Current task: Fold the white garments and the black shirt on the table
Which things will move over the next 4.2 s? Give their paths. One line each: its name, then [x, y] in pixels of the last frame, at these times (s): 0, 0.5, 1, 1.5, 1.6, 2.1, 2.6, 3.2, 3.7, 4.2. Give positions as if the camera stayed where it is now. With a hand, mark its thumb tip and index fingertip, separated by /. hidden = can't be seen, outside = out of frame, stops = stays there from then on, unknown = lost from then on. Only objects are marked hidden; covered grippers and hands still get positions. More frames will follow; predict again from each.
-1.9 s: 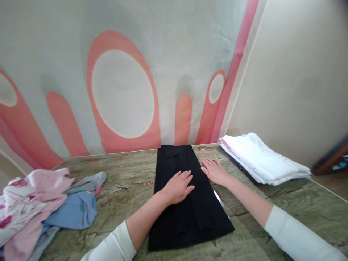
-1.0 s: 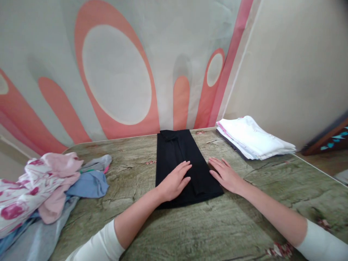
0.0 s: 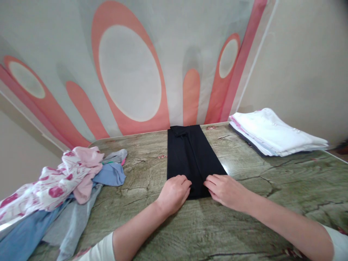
black shirt: [191, 155] [192, 155] [192, 157] [193, 157] [193, 158] [191, 159] [190, 167] [176, 167] [179, 168] [186, 170]
left hand: [190, 188]/[192, 186] [192, 192]/[190, 193] [191, 202]/[195, 192] [187, 202]/[190, 200] [189, 202]/[191, 198] [189, 200]/[192, 200] [181, 220]/[182, 222] [135, 202]/[139, 206] [130, 181]/[129, 184] [130, 175]/[129, 180]
right hand: [211, 189]/[208, 189] [213, 188]/[205, 188] [210, 196]/[204, 193] [209, 199]/[207, 199] [210, 197]/[206, 199] [211, 198]/[207, 200] [209, 229]/[205, 231] [197, 147]/[195, 144] [214, 131]/[214, 131] [209, 128]/[211, 134]

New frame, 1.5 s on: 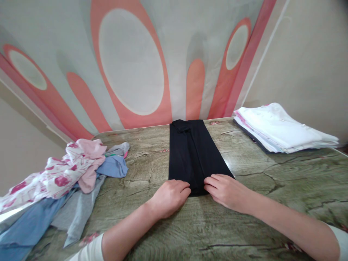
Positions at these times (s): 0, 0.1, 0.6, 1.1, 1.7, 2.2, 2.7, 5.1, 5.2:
black shirt: [195, 152] [195, 152] [193, 153] [192, 161] [178, 161] [181, 162] [188, 164] stops
left hand: [188, 194]/[191, 193] [190, 194]/[192, 192] [190, 193]/[193, 193] [182, 212]/[183, 214] [137, 193]/[141, 197] [132, 173]/[131, 176] [132, 167]/[131, 173] [132, 164]/[130, 163] [132, 163]/[130, 162]
right hand: [210, 192]/[208, 193] [211, 191]/[207, 192] [212, 192]/[208, 194] [210, 221]/[205, 223] [199, 141]/[198, 139] [218, 126]/[218, 125] [212, 123]/[214, 129] unknown

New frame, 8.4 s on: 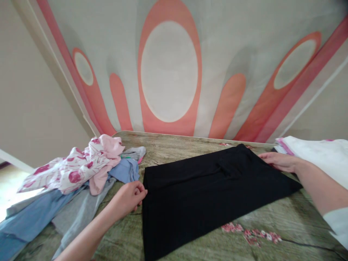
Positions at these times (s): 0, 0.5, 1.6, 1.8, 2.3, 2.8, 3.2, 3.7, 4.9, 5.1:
black shirt: [207, 190] [208, 191] [204, 191] [203, 191] [203, 192] [209, 192] [212, 191] [210, 191] [199, 186] [200, 186]
left hand: [149, 192]/[144, 197] [149, 191]/[144, 196] [150, 192]/[142, 200] [150, 192]/[142, 200] [150, 193]/[142, 200] [146, 192]/[139, 200] [149, 191]/[143, 197] [144, 177]/[141, 183] [146, 193]/[140, 200] unknown
right hand: [259, 164]/[253, 161] [257, 165]/[251, 166] [260, 169]/[254, 169] [255, 163]/[250, 163] [251, 162]/[247, 160] [256, 167]/[252, 166] unknown

